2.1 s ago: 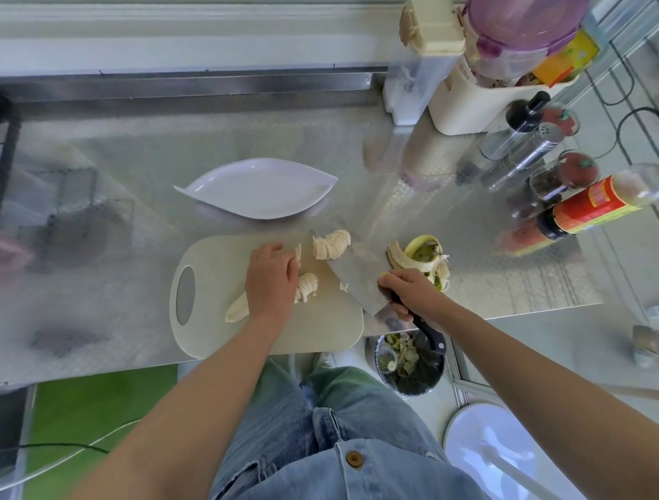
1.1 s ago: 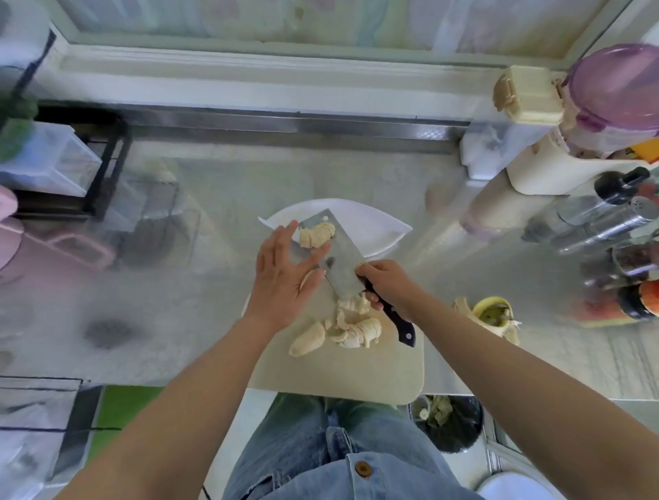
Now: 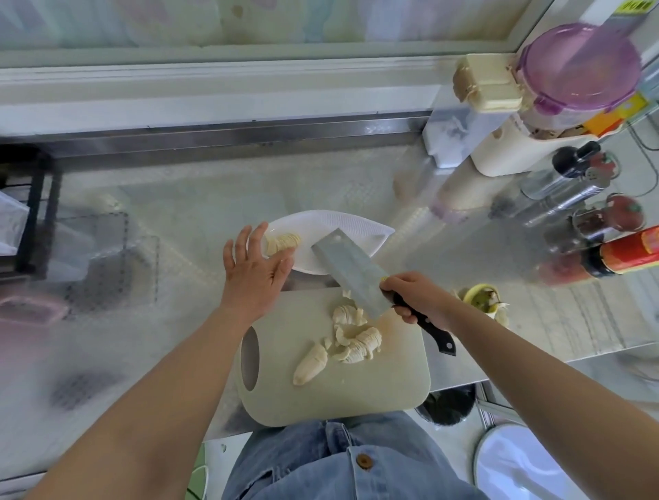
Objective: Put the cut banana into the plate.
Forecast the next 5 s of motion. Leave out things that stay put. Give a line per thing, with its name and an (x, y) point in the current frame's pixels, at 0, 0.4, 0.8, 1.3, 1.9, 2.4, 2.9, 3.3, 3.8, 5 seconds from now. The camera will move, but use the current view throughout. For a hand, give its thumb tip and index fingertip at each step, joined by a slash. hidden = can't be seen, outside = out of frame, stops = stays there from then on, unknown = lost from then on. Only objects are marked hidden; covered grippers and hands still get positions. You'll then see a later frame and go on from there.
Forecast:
cleaver with black handle: (366, 280) (399, 295) (433, 315) (422, 322) (406, 311) (397, 308) (395, 312) (393, 291) (363, 261) (388, 278)
clump of banana slices: (348, 315) (348, 315) (348, 315) (353, 312) (348, 313) (348, 315) (349, 310) (347, 280) (315, 250) (295, 252)
left hand: (287, 257)/(294, 252) (345, 294)/(339, 288) (348, 328)/(337, 307) (352, 327)/(342, 310) (351, 323)/(334, 322) (349, 327)/(332, 322) (349, 320)/(333, 314) (345, 297)/(328, 293) (323, 278)/(325, 263) (322, 300)/(318, 291)
right hand: (382, 287)/(394, 296) (419, 303)/(431, 319) (455, 316)/(473, 335) (438, 321)/(461, 338) (424, 305)/(437, 312) (413, 302)/(433, 306) (410, 305)/(423, 313) (414, 289)/(425, 300) (382, 260)/(392, 271) (412, 282)/(427, 295)

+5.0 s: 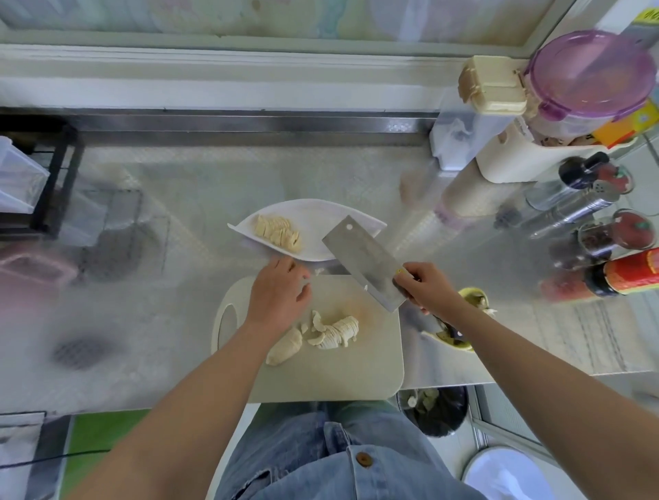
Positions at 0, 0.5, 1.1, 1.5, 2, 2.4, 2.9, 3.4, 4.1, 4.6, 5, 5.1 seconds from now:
cleaver with black handle: (375, 270) (394, 310) (387, 348) (379, 358) (375, 321) (358, 264) (367, 264) (366, 266) (394, 268) (375, 310) (401, 320) (409, 321)
row of banana slices: (338, 333) (338, 333) (337, 333) (337, 335) (339, 287) (327, 236) (330, 240) (334, 240) (324, 232) (319, 236) stops
left hand: (306, 284)/(304, 275) (323, 325)/(307, 312) (319, 348)/(305, 340) (317, 343)/(305, 337) (313, 299)/(306, 289) (305, 254)/(302, 233) (295, 245)/(296, 245) (340, 267)/(349, 248) (334, 253)/(335, 233) (298, 325)/(280, 313) (286, 347)/(258, 319) (280, 350)/(253, 319)
right hand: (397, 276)/(412, 291) (415, 314)/(432, 329) (402, 350)/(416, 367) (392, 356)/(411, 369) (394, 320)/(404, 335) (377, 269)/(385, 283) (383, 266)/(393, 275) (382, 265)/(391, 275) (415, 274)/(426, 286) (399, 318)/(410, 334) (420, 332)/(429, 352) (428, 334)/(433, 355)

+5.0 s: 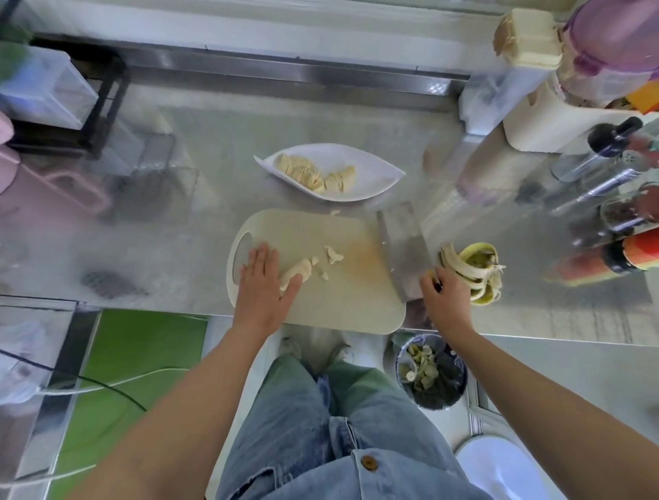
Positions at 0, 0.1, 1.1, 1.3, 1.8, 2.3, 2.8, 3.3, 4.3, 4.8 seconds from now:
cleaver with black handle: (409, 263) (417, 264) (341, 292) (339, 294) (343, 292) (343, 294) (349, 294) (350, 295) (372, 195) (376, 196)
tapered sliced banana end: (297, 273) (297, 273) (297, 273) (295, 273) (296, 272) (300, 270) (306, 273) (317, 271) (341, 164) (331, 153)
left hand: (296, 273)/(272, 247) (291, 274)/(268, 246) (283, 289)/(273, 268) (290, 293)/(280, 277) (289, 288)/(279, 271) (288, 284)/(284, 272) (289, 284)/(291, 270) (297, 279)/(303, 263) (342, 189)/(352, 180) (335, 162)/(346, 158)
right hand: (426, 276)/(433, 294) (434, 279)/(436, 297) (355, 302)/(362, 322) (354, 304)/(364, 321) (359, 296)/(373, 313) (361, 296)/(373, 309) (365, 294)/(376, 304) (368, 292)/(380, 303) (389, 199)/(394, 211) (395, 198)/(400, 208)

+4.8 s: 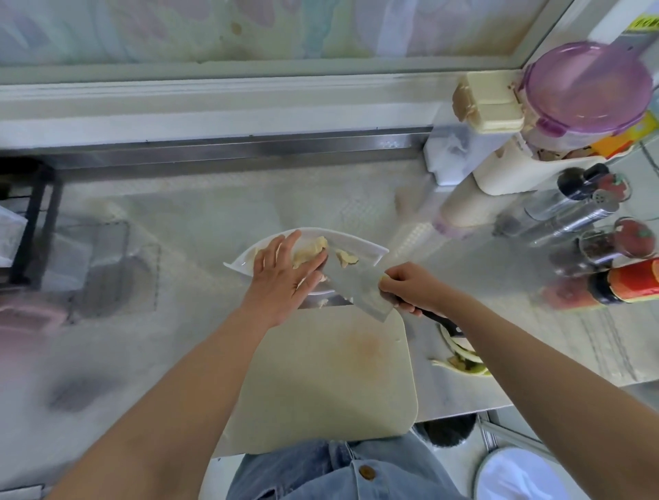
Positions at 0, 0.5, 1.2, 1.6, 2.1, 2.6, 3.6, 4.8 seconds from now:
cleaver with black handle: (364, 287) (376, 279) (376, 296) (377, 290) (383, 286) (372, 280) (361, 281) (380, 297)
left hand: (316, 270)/(324, 249) (325, 273)/(331, 253) (334, 275)/(336, 248) (332, 283)/(318, 246) (320, 293)/(320, 230) (318, 276)/(325, 220) (327, 291)/(336, 271) (303, 318)/(301, 316)
right hand: (385, 286)/(392, 298) (398, 282)/(407, 298) (396, 297)/(406, 311) (400, 296)/(411, 310) (403, 286)/(411, 304) (391, 274)/(398, 292) (381, 291)/(380, 303) (404, 311)/(406, 327)

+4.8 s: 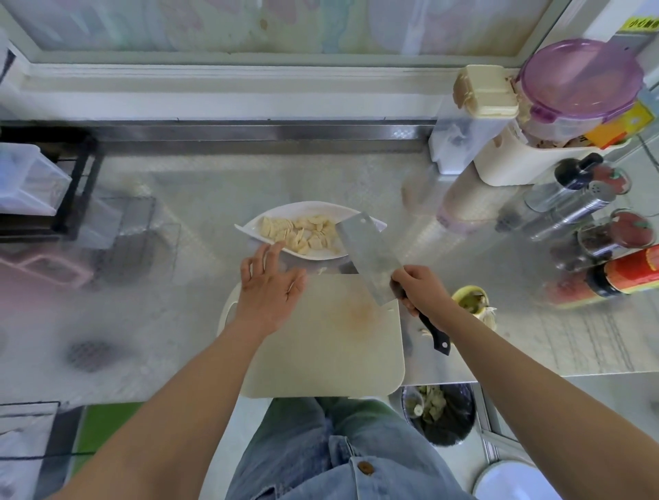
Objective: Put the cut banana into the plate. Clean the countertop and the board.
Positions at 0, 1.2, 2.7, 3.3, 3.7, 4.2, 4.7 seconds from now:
cleaver with black handle: (376, 266) (320, 294) (159, 302) (144, 309) stops
left hand: (301, 273)/(301, 277) (291, 318)/(300, 331) (170, 370)/(148, 347) outside unknown
right hand: (396, 277)/(397, 291) (321, 325)/(327, 306) (228, 349)/(233, 323) outside outside unknown

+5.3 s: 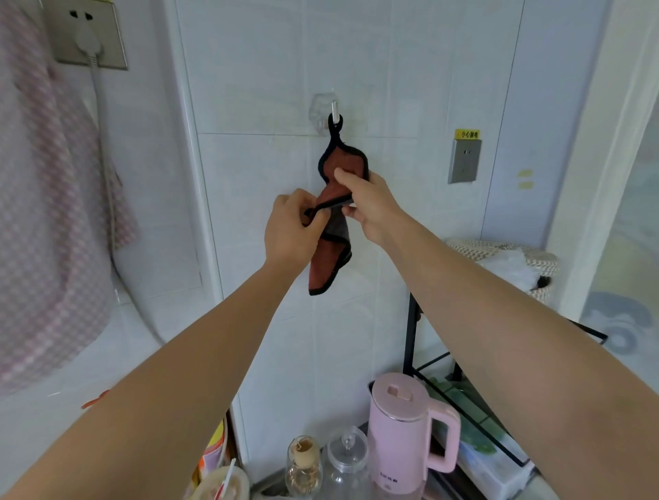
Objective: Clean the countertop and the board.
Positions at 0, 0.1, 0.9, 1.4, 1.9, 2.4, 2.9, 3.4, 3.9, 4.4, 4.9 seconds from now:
red-brown cloth with black trim: (336, 208) (336, 201) (349, 182) (447, 408) outside outside outside stops
left hand: (326, 208)/(319, 207) (333, 199)/(320, 190) (327, 179)/(326, 189) (428, 384)/(428, 410) outside outside outside unknown
right hand: (335, 171)/(333, 174) (341, 152)/(335, 152) (367, 140)/(366, 139) (438, 398)/(440, 385) outside outside outside unknown

